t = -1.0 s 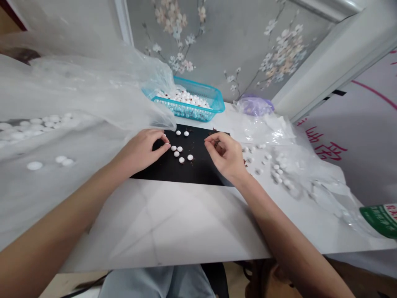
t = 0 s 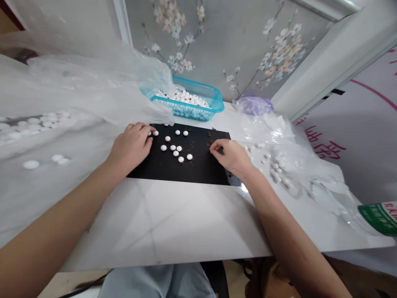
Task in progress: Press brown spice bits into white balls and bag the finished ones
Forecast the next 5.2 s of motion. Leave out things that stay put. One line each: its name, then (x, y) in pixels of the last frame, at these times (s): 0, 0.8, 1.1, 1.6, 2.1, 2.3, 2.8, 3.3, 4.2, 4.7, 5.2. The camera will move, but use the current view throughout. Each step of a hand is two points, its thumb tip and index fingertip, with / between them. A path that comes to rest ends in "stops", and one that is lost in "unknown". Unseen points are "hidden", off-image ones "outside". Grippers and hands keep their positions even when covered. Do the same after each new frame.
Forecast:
white ball: (155, 132) (158, 136) (158, 136) (187, 151) (187, 165) (187, 165) (187, 166) (186, 166) (186, 160) stops
left hand: (151, 138)/(155, 133) (156, 137)/(158, 136) (157, 137)/(157, 136) (186, 155)/(184, 152) (187, 169)/(183, 167) (186, 168)/(182, 168) (185, 168)/(182, 168) (186, 169)/(180, 170) (186, 162)/(181, 161) (185, 162)/(179, 161) (173, 135)/(170, 153)
right hand: (215, 152)/(211, 152) (212, 143)/(208, 143) (210, 143)/(206, 144) (205, 142)/(204, 143) (193, 159)/(192, 162) (191, 163)/(189, 166) (192, 164)/(190, 167) (192, 166)/(195, 172) (219, 151)/(216, 149) (215, 145)/(212, 148) (212, 141)/(208, 140)

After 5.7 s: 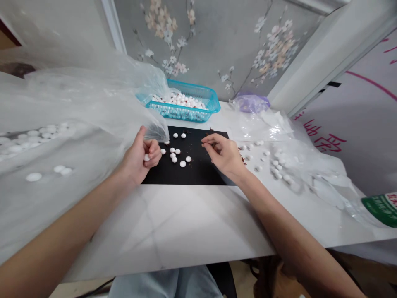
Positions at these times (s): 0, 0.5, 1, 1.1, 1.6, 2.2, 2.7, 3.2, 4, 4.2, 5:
white ball: (146, 157) (165, 149) (179, 149) (180, 148) (185, 154) stops
left hand: (149, 126)/(147, 153) (165, 144)/(166, 145) (179, 148)/(182, 145) (179, 148)/(183, 144) (183, 155)/(185, 153) stops
right hand: (206, 146)/(202, 145) (204, 146)/(201, 145) (194, 149)/(194, 151) (192, 149)/(192, 153) (192, 151)/(192, 155) (190, 153)/(191, 157) (191, 152)/(191, 155) (191, 153)/(191, 156) (191, 153)/(190, 156) (190, 155)/(190, 157) (188, 157)/(194, 157)

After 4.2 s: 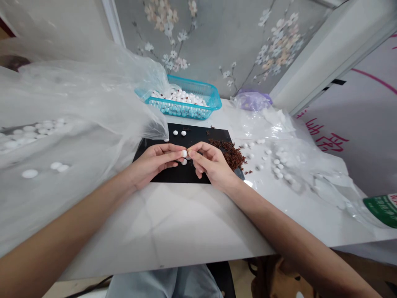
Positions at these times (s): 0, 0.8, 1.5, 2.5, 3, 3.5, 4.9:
white ball: (184, 153) (184, 155) (178, 160) (178, 160) (178, 160) (178, 160) hidden
white ball: hidden hidden hidden hidden (163, 124) hidden (195, 149)
left hand: (184, 154)/(185, 152) (184, 154)/(185, 152) (176, 151)/(174, 152) (167, 139)/(171, 137) (163, 129)/(165, 122) (166, 130)/(169, 125) (196, 147)/(199, 150)
right hand: (190, 153)/(190, 154) (188, 155)/(194, 155) (210, 146)/(206, 147) (211, 144)/(208, 146) (211, 142)/(208, 145) (211, 142)/(208, 144) (201, 146)/(199, 148)

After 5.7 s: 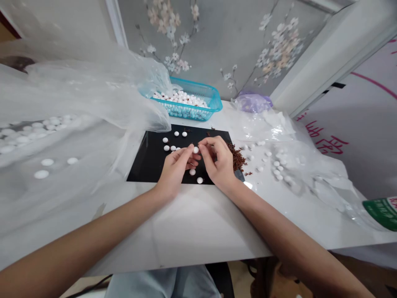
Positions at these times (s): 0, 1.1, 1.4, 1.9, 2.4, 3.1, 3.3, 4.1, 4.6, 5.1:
white ball: (195, 150) (195, 151) (195, 150) (195, 150) (195, 150) (195, 149) (195, 149) (189, 158) stops
left hand: (197, 145)/(200, 155) (196, 148)/(198, 152) (196, 148)/(198, 153) (196, 148)/(196, 152) (196, 149)/(197, 152) (194, 149)/(196, 151) (195, 148)/(196, 151) (178, 144)/(179, 145) (181, 141)/(183, 137) (179, 139)/(181, 143)
right hand: (202, 148)/(200, 148) (201, 149)/(198, 150) (197, 155)/(197, 149) (197, 153)/(197, 150) (197, 153)/(196, 151) (196, 153)/(194, 151) (197, 153)/(196, 150) (218, 146)/(214, 146) (215, 148)/(212, 149) (217, 147)/(214, 143)

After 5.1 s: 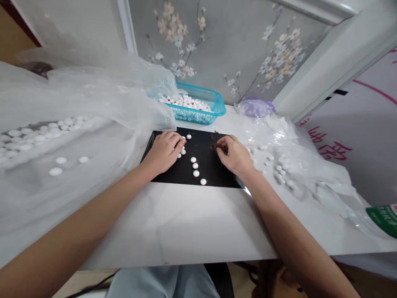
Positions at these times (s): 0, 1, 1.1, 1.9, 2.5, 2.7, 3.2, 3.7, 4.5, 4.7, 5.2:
white ball: (183, 138) (192, 147) (193, 147) (195, 152) stops
left hand: (184, 141)/(186, 145) (196, 152)/(192, 148) (197, 152)/(193, 149) (197, 157)/(195, 153) (202, 157)/(196, 153) (203, 157)/(196, 153) (204, 158)/(198, 151) (203, 158)/(197, 152) (201, 156)/(197, 151) (200, 152)/(196, 151) (201, 156)/(197, 154)
right hand: (220, 149)/(217, 145) (204, 149)/(204, 152) (202, 150)/(202, 153) (201, 152)/(201, 155) (202, 151)/(203, 154) (203, 149)/(203, 153) (205, 146)/(206, 150) (202, 149)/(201, 151) (204, 146)/(203, 151) (203, 152)/(202, 145) (201, 157)/(198, 152)

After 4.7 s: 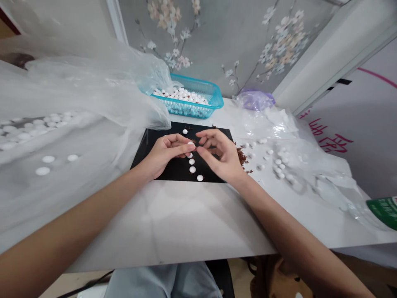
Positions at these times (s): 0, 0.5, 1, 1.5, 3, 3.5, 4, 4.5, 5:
white ball: (190, 144) (191, 147) (190, 148) (190, 155) (190, 155) hidden hidden hidden hidden
left hand: (195, 148)/(191, 146) (196, 152)/(192, 150) (194, 152)/(189, 152) (192, 143)/(190, 145) (191, 151)/(188, 141) (185, 139)/(188, 136) (185, 130)/(188, 126) (187, 131)/(188, 132) (190, 134)/(190, 133)
right hand: (198, 147)/(197, 140) (196, 153)/(193, 148) (195, 154)/(194, 157) (199, 148)/(201, 141) (217, 144)/(210, 144) (215, 143)/(207, 142) (213, 142)/(205, 141) (217, 141)/(211, 139) (217, 139)/(213, 140)

